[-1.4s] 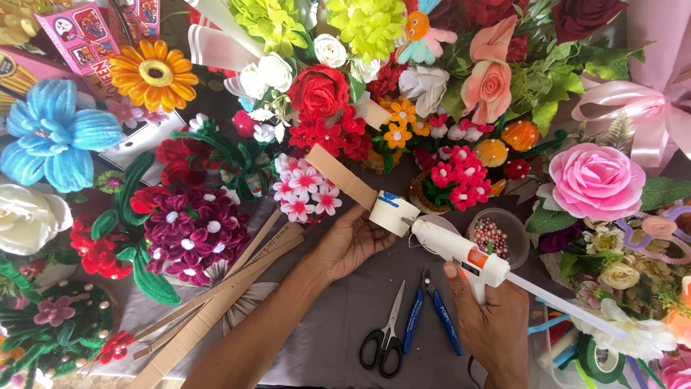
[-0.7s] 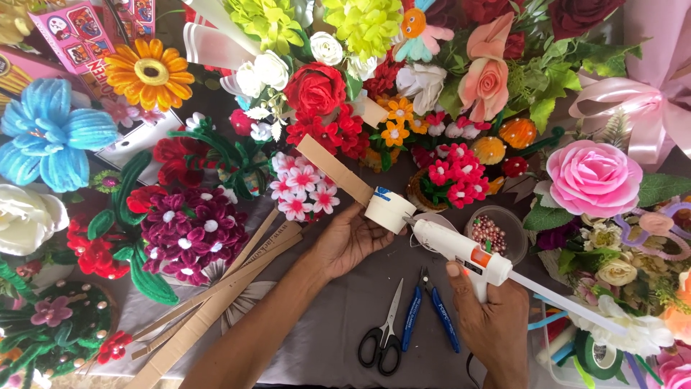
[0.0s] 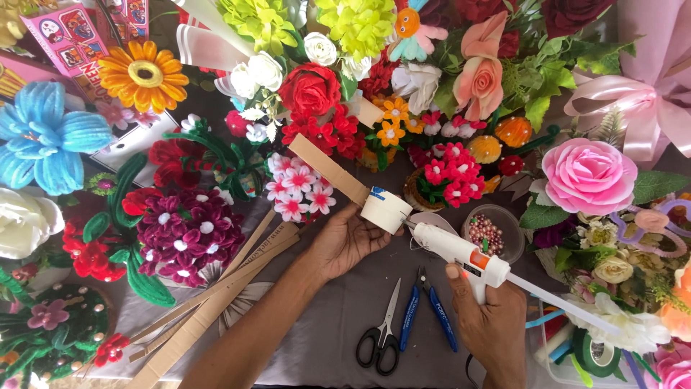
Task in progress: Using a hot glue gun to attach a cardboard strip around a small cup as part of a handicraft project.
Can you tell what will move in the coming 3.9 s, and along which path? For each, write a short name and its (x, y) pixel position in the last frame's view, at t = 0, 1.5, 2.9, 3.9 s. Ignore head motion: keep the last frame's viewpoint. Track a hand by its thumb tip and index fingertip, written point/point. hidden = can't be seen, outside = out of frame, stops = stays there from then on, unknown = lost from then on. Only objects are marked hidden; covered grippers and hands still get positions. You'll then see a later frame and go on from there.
brown cardboard strip: (329, 170) (329, 170) (334, 170) (351, 179)
white hot glue gun: (462, 254) (460, 252) (490, 257) (442, 277)
right hand: (450, 273)/(453, 293) (449, 269)/(450, 294) (491, 272)/(459, 285) (436, 285)/(454, 296)

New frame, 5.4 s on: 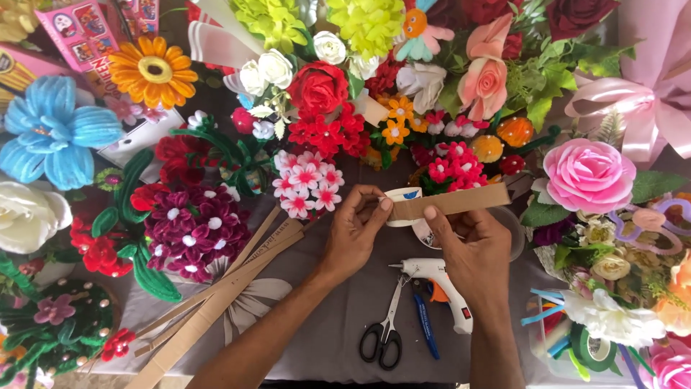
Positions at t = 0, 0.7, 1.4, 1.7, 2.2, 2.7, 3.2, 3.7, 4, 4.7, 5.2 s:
small white paper cup: (404, 206) (397, 219) (402, 226) (404, 230) (401, 237) (397, 245) (393, 255) (392, 254) (391, 250) (401, 235) (400, 236)
brown cardboard strip: (448, 202) (436, 221) (435, 216) (436, 218) (444, 214) (444, 213) (411, 232) (406, 229) (397, 228) (412, 215) (415, 219)
left hand: (387, 203)/(385, 197) (399, 219)/(397, 197) (398, 221)/(399, 210) (406, 221)/(409, 206) (410, 230)/(413, 223) (405, 229)/(409, 242) (400, 227)/(411, 245) (399, 218)/(415, 240) (399, 215)/(410, 238) (413, 238)/(409, 207) (409, 237)/(405, 211)
right hand: (432, 210)/(435, 209) (413, 235)/(413, 219) (419, 228)/(416, 227) (422, 226)/(426, 202) (430, 219)/(431, 209) (426, 218)/(433, 213) (418, 244)/(409, 230) (423, 244)/(406, 223) (400, 277)/(401, 222) (406, 257)/(423, 218) (413, 261)/(423, 216)

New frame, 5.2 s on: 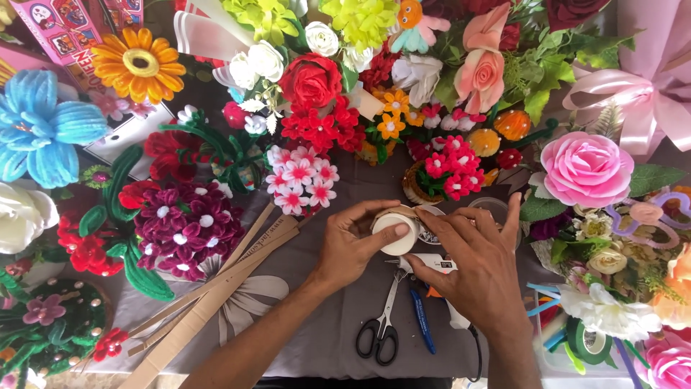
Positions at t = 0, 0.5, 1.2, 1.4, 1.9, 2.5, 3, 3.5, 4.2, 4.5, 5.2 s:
small white paper cup: (395, 231) (395, 230) (389, 225) (390, 224) (384, 221) (385, 224) (391, 224) (409, 234) (400, 245) (398, 241) (399, 237)
brown cardboard strip: (410, 213) (412, 217) (407, 213) (408, 215) (408, 228) (396, 242) (393, 236) (414, 245) (407, 254) (406, 249) (414, 235)
left hand: (404, 231)/(400, 205) (401, 225)/(405, 208) (394, 216)/(398, 201) (392, 215)/(396, 200) (382, 206)/(390, 199) (384, 208)/(391, 212) (381, 207)/(392, 214) (408, 252)/(415, 203) (397, 277)/(411, 227) (399, 272)/(408, 224) (405, 262)/(412, 218)
right hand: (408, 256)/(418, 210) (421, 231)/(415, 220) (421, 243)/(419, 223) (421, 244)/(418, 228) (408, 254)/(411, 227) (387, 259)/(400, 231) (388, 262)/(399, 221) (416, 257)/(422, 215) (410, 265)/(414, 223) (409, 260)/(411, 222) (412, 256)/(411, 222)

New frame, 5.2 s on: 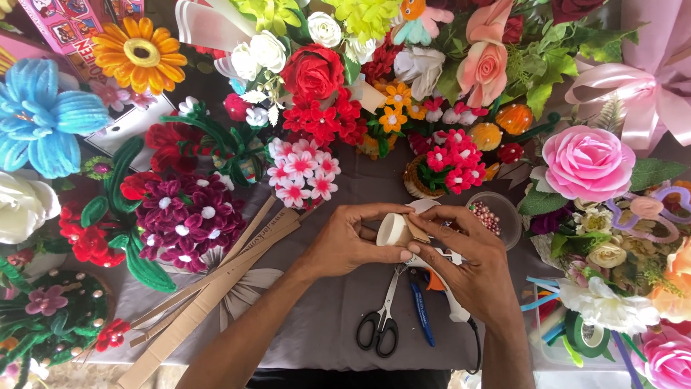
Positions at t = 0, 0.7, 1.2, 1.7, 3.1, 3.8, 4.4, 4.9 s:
small white paper cup: (401, 231) (395, 233) (396, 234) (398, 233) (395, 230) (393, 223) (392, 223) (386, 224)
brown cardboard strip: (416, 229) (408, 234) (408, 236) (408, 235) (406, 231) (398, 221) (393, 214) (391, 214)
black-handled scissors: (383, 312) (383, 312) (383, 312) (383, 312) (383, 312) (383, 312) (385, 312) (434, 350)
left hand: (406, 256)/(413, 213) (408, 252)/(411, 218) (410, 258)/(411, 219) (410, 255)/(410, 215) (407, 249)/(407, 212) (405, 237)/(406, 206) (393, 231)/(397, 199) (390, 226)/(398, 203)
right hand: (414, 250)/(413, 216) (415, 237)/(415, 220) (414, 225)/(413, 226) (417, 225)/(410, 226) (413, 223)/(412, 227) (417, 230)/(432, 208) (368, 332)/(393, 344) outside/(450, 371)

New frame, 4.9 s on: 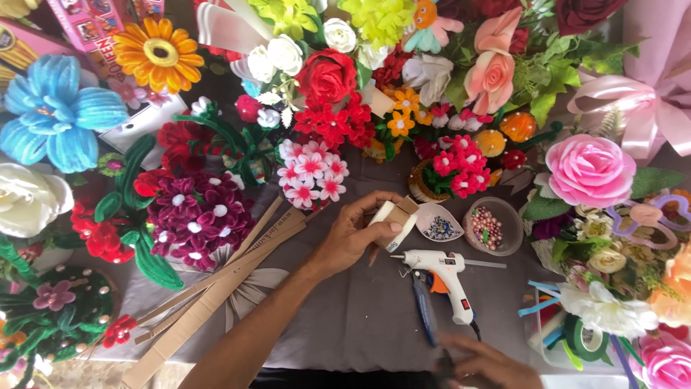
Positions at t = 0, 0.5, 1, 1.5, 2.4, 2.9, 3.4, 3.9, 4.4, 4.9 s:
small white paper cup: (393, 225) (386, 230) (389, 243) (390, 245) (390, 245) (393, 246) (393, 247) (394, 232) (387, 220) (386, 232)
brown cardboard strip: (398, 215) (395, 223) (405, 241) (404, 244) (407, 244) (409, 245) (411, 245) (399, 229) (383, 223) (367, 233)
black-handled scissors: (437, 351) (449, 293) (432, 277) (431, 282) (428, 275) (430, 273) (429, 272) (452, 264) (389, 312) (368, 304)
left hand: (397, 227)/(405, 205) (386, 235)/(403, 219) (398, 250)/(412, 232) (402, 253)/(414, 236) (398, 253)/(416, 233) (404, 255)/(416, 237) (405, 253)/(418, 238) (395, 239)/(413, 217) (390, 205)/(400, 207) (379, 205)/(403, 205)
right hand: outside/(452, 372) (434, 310)/(456, 300) (425, 301)/(452, 303) (424, 306)/(460, 309) (421, 300)/(460, 303) (424, 301)/(462, 305) (419, 297)/(459, 303) (448, 287)/(462, 297) (387, 339)/(411, 339) (365, 321)/(388, 320)

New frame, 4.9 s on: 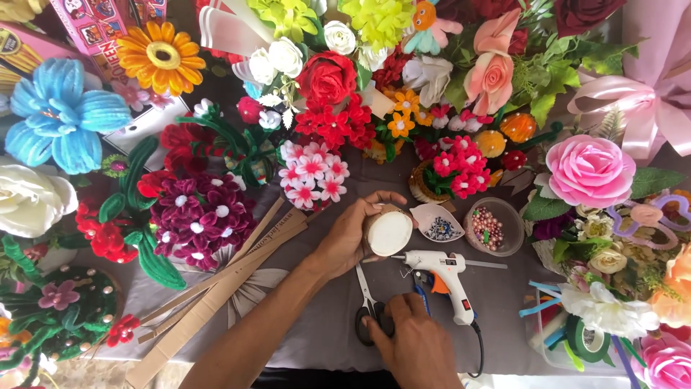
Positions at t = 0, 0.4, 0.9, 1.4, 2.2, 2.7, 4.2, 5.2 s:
small white paper cup: (388, 231) (378, 237) (381, 243) (416, 230) (410, 227) (407, 227) (390, 219) (386, 220)
brown cardboard strip: (368, 232) (377, 212) (381, 218) (416, 253) (411, 249) (409, 247) (403, 225) (387, 225)
white hot glue gun: (442, 269) (442, 269) (442, 269) (442, 269) (442, 269) (442, 269) (441, 271) (500, 279)
left hand: (380, 205)/(404, 205) (377, 192)/(399, 225) (378, 192)/(399, 224) (406, 227)/(408, 199) (403, 221)/(410, 208) (401, 221)/(411, 211) (396, 228)/(405, 200) (385, 206)/(409, 206)
right hand: (366, 320)/(390, 320) (366, 268)/(403, 213) (372, 261)/(399, 218) (403, 241)/(440, 214) (412, 258)/(431, 210) (413, 255)/(428, 215) (442, 299)/(458, 284) (478, 287)/(458, 270)

